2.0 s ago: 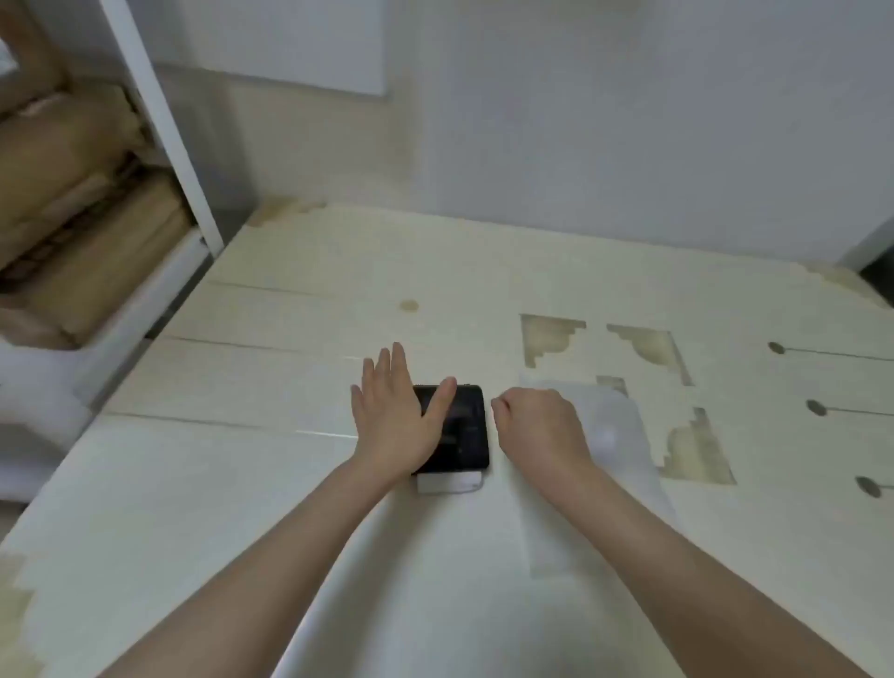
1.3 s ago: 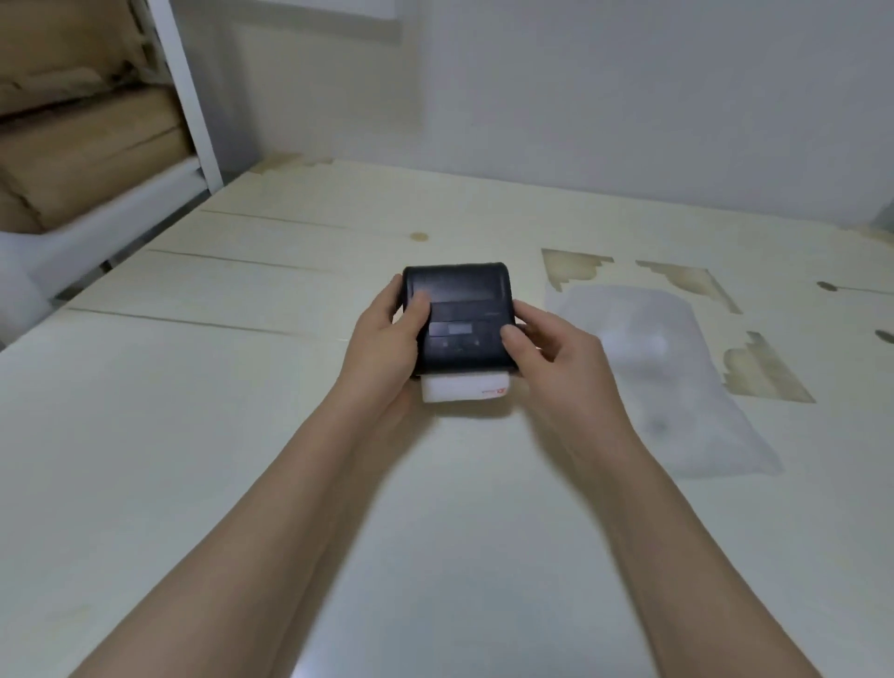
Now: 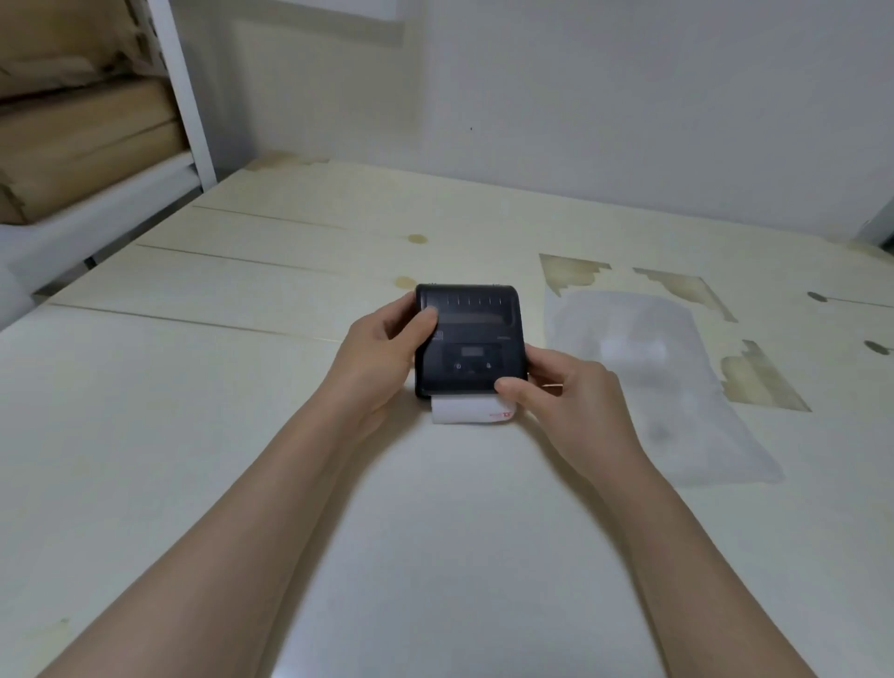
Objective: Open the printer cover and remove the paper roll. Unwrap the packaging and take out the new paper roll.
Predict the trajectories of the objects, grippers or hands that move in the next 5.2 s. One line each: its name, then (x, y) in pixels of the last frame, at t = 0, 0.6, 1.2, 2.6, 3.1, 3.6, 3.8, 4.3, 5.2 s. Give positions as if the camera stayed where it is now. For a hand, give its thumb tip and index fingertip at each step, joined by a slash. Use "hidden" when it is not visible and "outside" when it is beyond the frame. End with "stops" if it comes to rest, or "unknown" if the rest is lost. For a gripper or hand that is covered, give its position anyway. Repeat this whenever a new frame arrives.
black portable printer: (469, 341) (474, 344) (468, 346) (462, 338) (448, 334) stops
nearly used-up paper roll: (472, 410) (474, 406) (468, 395) (469, 400) (645, 385) (833, 454) outside outside outside
translucent plastic packaging bag: (654, 384) (654, 384) (654, 384) (654, 384) (654, 384) (626, 372) (621, 368) (619, 362) (659, 364)
left hand: (434, 308)/(450, 293) (443, 394)/(448, 297) (445, 261)/(421, 280) (430, 318)/(400, 269) (551, 309)/(488, 242) (710, 481)/(697, 450) (647, 429)/(659, 430) (771, 444)/(741, 435) (591, 372)/(582, 370)
right hand: (504, 383)/(494, 350) (525, 350)/(509, 369) (548, 291)/(514, 278) (481, 410)/(475, 384) (643, 388)/(632, 360) (810, 461)/(834, 438) (799, 487)/(781, 434) (748, 446)/(735, 443) (830, 439)/(808, 430)

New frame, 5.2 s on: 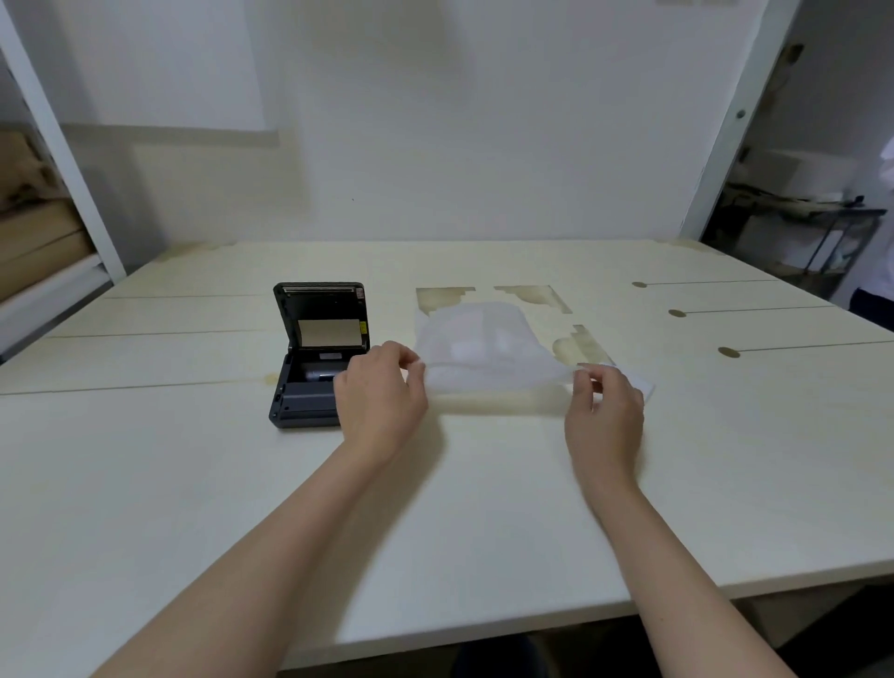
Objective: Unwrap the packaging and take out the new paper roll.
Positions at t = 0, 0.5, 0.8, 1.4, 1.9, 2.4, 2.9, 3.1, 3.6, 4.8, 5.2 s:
translucent plastic packaging bag: (486, 350) (486, 378) (481, 381) (498, 387) (483, 403) (504, 404) (487, 393) (480, 395) (477, 384) (481, 368) (481, 368)
new white paper roll: hidden hidden hidden hidden hidden (487, 403) (485, 384) (484, 386) (491, 351) (483, 339) (467, 336)
left hand: (413, 359)/(412, 361) (470, 338)/(439, 306) (476, 337)/(464, 339) (489, 328)/(490, 321) (462, 350)/(456, 363) (475, 356)/(465, 365) (453, 342)/(450, 350) (453, 344)/(451, 351) (424, 333)/(424, 345) (469, 342)/(474, 318) (464, 339)/(466, 323)
right hand: (576, 371)/(575, 371) (517, 334)/(550, 316) (501, 353)/(512, 363) (533, 338)/(538, 332) (489, 383)/(489, 373) (522, 352)/(523, 347) (474, 391)/(478, 367) (475, 393)/(478, 373) (487, 369)/(485, 333) (530, 315)/(525, 311) (482, 342)/(483, 342)

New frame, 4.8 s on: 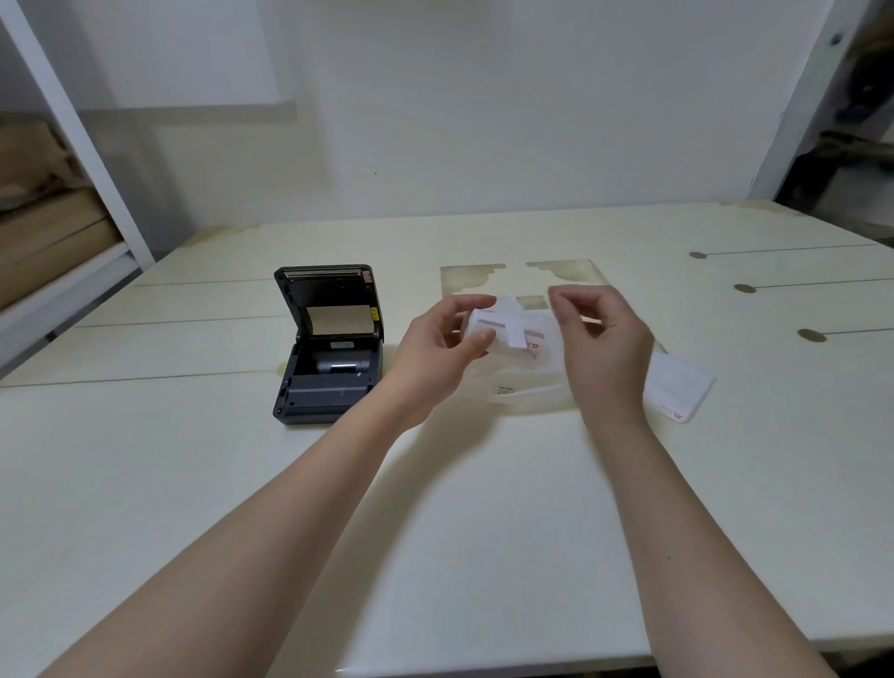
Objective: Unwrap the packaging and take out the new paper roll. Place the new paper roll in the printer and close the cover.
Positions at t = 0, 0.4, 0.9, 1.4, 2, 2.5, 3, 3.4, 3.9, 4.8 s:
new white paper roll: (506, 327) (487, 324) (494, 334) (435, 315) (327, 324) (330, 345) (329, 359) (331, 358) (341, 347) (342, 365)
small white sealing sticker: (514, 327) (496, 321) (508, 347) (519, 370) stops
left hand: (489, 331)/(495, 303) (482, 327)/(485, 309) (482, 329)/(483, 320) (420, 310)/(420, 295) (305, 330)/(306, 315) (311, 346)/(309, 328) (319, 360)/(317, 339) (333, 425)/(327, 338) (352, 403)/(336, 339) (345, 411)/(340, 364)
right hand: (560, 298)/(554, 294) (503, 331)/(504, 331) (584, 305)/(580, 313) (502, 329)/(506, 305) (353, 332)/(343, 300) (348, 353)/(342, 326) (353, 354)/(349, 343) (354, 340)/(348, 347) (365, 345)/(357, 338) (366, 389)/(363, 403)

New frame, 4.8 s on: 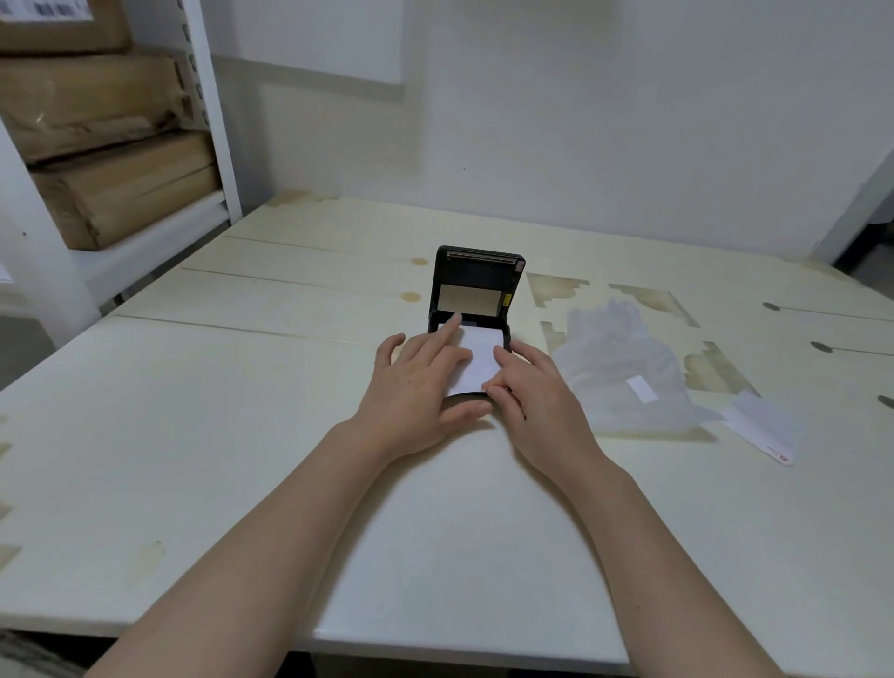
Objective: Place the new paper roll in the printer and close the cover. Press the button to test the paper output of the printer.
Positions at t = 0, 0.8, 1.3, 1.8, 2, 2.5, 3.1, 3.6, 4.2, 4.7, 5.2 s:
black portable printer: (472, 323) (472, 323) (472, 323) (466, 346) (468, 344) (470, 345) (471, 324) (485, 332) (502, 339) (463, 343) (465, 335)
new white paper roll: (476, 355) (474, 366) (470, 365) (474, 399) (474, 399) (468, 400) (424, 364) (431, 302) (461, 289) (431, 292) (445, 276)
left hand: (490, 401)/(468, 354) (456, 359)/(461, 342) (457, 362)/(438, 292) (466, 392)/(452, 289) (458, 395)/(462, 328) (449, 354)/(449, 322) (441, 323)/(423, 324) (452, 322)/(447, 313) (457, 327)/(462, 308) (411, 306)/(424, 295) (419, 301)/(419, 284)
right hand: (498, 382)/(490, 395) (493, 362)/(494, 358) (520, 258)/(537, 231) (495, 342)/(481, 333) (493, 344)/(480, 333) (492, 339)/(511, 305) (504, 310)/(502, 320) (536, 285)/(511, 307) (572, 288)/(536, 328) (497, 312)/(483, 325) (508, 312)/(481, 315)

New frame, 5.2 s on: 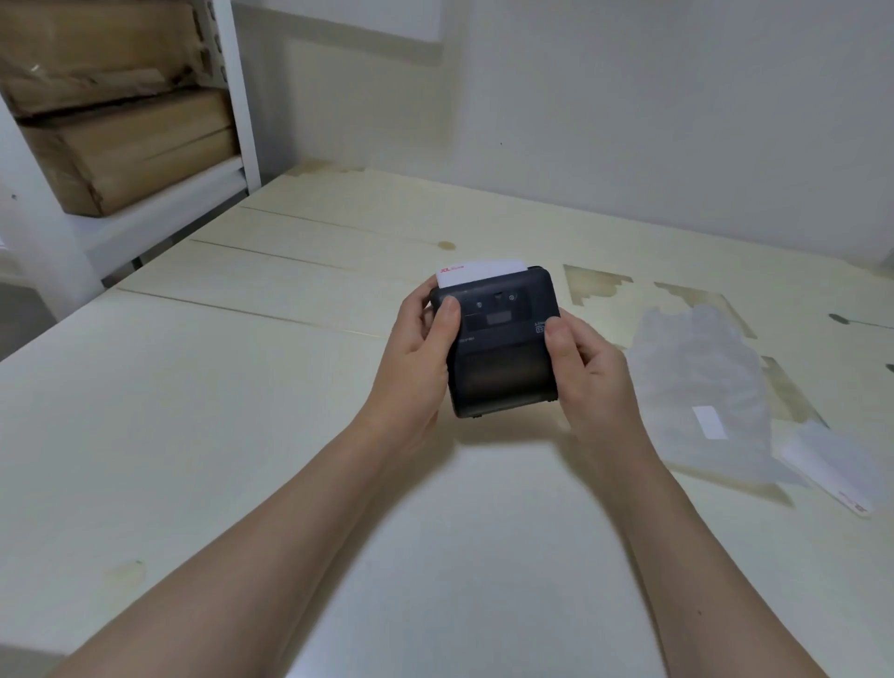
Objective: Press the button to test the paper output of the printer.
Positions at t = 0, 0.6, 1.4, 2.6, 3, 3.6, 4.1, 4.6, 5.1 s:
black portable printer: (499, 341) (468, 323) (512, 327) (496, 318) (497, 315) (497, 312) (496, 313) (500, 310) (508, 304)
new white paper roll: (481, 271) (415, 281) (496, 390) (497, 383) (496, 383) (496, 380) (495, 381) (499, 378) (504, 376)
left hand: (448, 298)/(449, 277) (412, 286)/(421, 291) (483, 323)/(483, 292) (492, 339)/(453, 276) (485, 335)/(450, 273) (488, 333)/(450, 268) (488, 335)/(451, 269) (491, 338)/(455, 268) (490, 331)/(461, 266)
right hand: (550, 317)/(518, 319) (521, 301)/(505, 318) (573, 301)/(549, 306) (546, 318)/(519, 299) (545, 320)/(522, 297) (545, 318)/(522, 292) (543, 320)/(520, 294) (531, 331)/(533, 289) (532, 340)/(548, 286)

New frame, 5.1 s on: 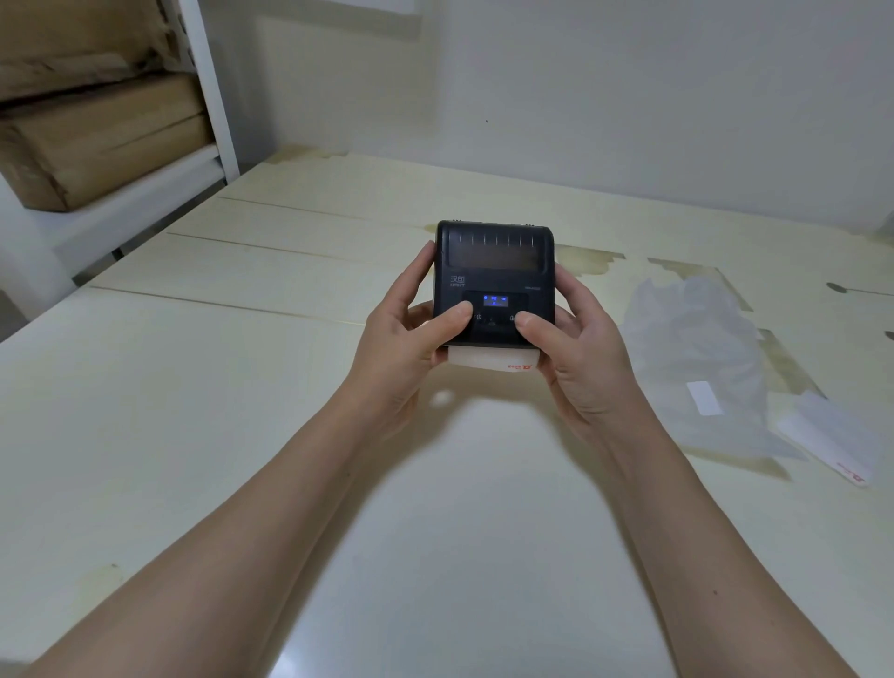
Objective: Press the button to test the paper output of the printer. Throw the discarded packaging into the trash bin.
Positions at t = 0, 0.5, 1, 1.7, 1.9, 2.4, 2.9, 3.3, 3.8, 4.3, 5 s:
black portable printer: (494, 285) (496, 284) (495, 283) (454, 279) (453, 293) (444, 303) (426, 301) (426, 301) (426, 301) (426, 301) hidden
nearly used-up paper roll: (831, 438) (831, 438) (831, 438) (831, 438) (831, 438) (831, 438) (831, 438) (818, 437) (808, 433) outside outside
translucent plastic packaging bag: (694, 370) (694, 370) (694, 370) (694, 370) (694, 370) (694, 370) (694, 370) (694, 370) (745, 408) outside outside
new white paper roll: (493, 359) (495, 358) (494, 355) (468, 355) (469, 370) (457, 388) (425, 375) (425, 375) (425, 375) (425, 375) hidden
left hand: (473, 312)/(442, 247) (474, 312)/(442, 244) (472, 310)/(441, 245) (437, 295)/(400, 251) (440, 305)/(410, 260) (419, 305)/(402, 280) (539, 313)/(519, 253) (680, 369)/(644, 294) (699, 416)/(683, 347) outside outside
right hand: (518, 321)/(533, 264) (518, 319)/(535, 264) (520, 315)/(529, 264) (555, 278)/(541, 278) (550, 285)/(544, 284) (536, 305)/(538, 296) (729, 334)/(721, 306) (816, 439)/(827, 430) (804, 449)/(809, 413) outside outside

